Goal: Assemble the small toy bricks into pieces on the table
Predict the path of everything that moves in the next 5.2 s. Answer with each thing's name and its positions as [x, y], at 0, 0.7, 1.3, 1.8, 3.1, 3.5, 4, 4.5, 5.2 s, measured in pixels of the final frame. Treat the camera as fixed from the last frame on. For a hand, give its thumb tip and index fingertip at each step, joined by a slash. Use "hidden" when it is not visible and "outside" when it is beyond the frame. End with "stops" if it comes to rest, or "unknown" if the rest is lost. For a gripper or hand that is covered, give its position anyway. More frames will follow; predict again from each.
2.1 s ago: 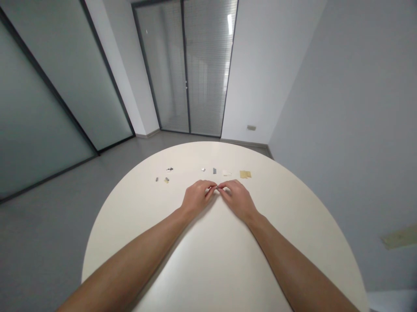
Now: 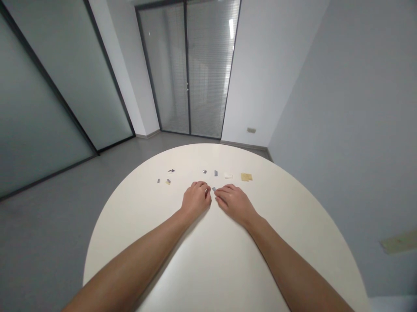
small blue-gray toy plate: [214, 189] [210, 177] [214, 172] stops
small tan toy brick: [169, 184] [169, 184] [169, 184] [169, 184] hidden [217, 189] [214, 189] [216, 190] [218, 188]
left hand: [208, 191]/[210, 191] [205, 191]/[208, 188] [206, 191]/[209, 189] [205, 191]/[208, 188] [199, 184]/[190, 176] [213, 196]/[219, 185] [213, 197]/[218, 185] [215, 193]/[216, 189] [214, 190]/[216, 190]
right hand: [217, 198]/[213, 195] [215, 187]/[209, 181] [215, 181]/[212, 174] [215, 181]/[213, 173] [222, 195]/[219, 190] [223, 195]/[219, 191] [219, 196]/[215, 194] [220, 191]/[218, 192] [221, 191]/[219, 189]

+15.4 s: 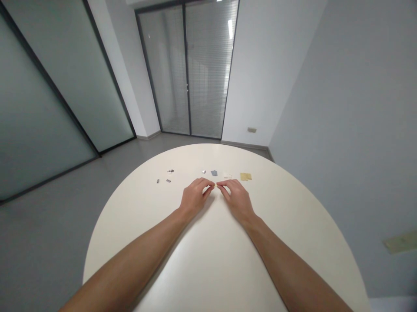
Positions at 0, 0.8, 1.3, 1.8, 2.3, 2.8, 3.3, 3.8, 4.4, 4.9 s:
small tan toy brick: [216, 185] [215, 186] [216, 184] [215, 184] [215, 186] [225, 180] [246, 175] [245, 171] [245, 175] [245, 175]
right hand: [218, 186]/[216, 186] [218, 188]/[216, 187] [218, 187]/[216, 186] [217, 187]/[216, 186] [218, 188]/[215, 187] [230, 183]/[226, 181] [248, 177]/[247, 175] [248, 173]/[246, 171] [248, 175]/[245, 174] [248, 176]/[246, 175]

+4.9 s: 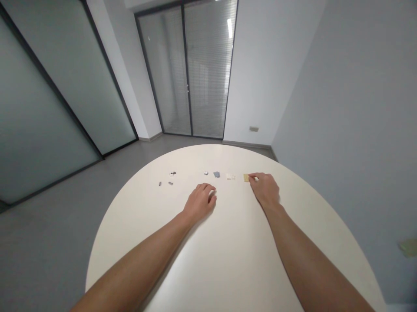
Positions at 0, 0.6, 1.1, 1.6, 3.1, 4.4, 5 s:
small white toy brick: [172, 175] [172, 175] [188, 177] [206, 179] [222, 189] stops
left hand: [213, 196]/[217, 191] [197, 185]/[193, 177] [188, 181]/[177, 174] [206, 190]/[206, 178] [218, 191]/[222, 189] stops
right hand: [252, 177]/[250, 176] [235, 188]/[234, 189] [234, 189]/[232, 189] [235, 190]/[232, 190] [224, 190]/[223, 189] stops

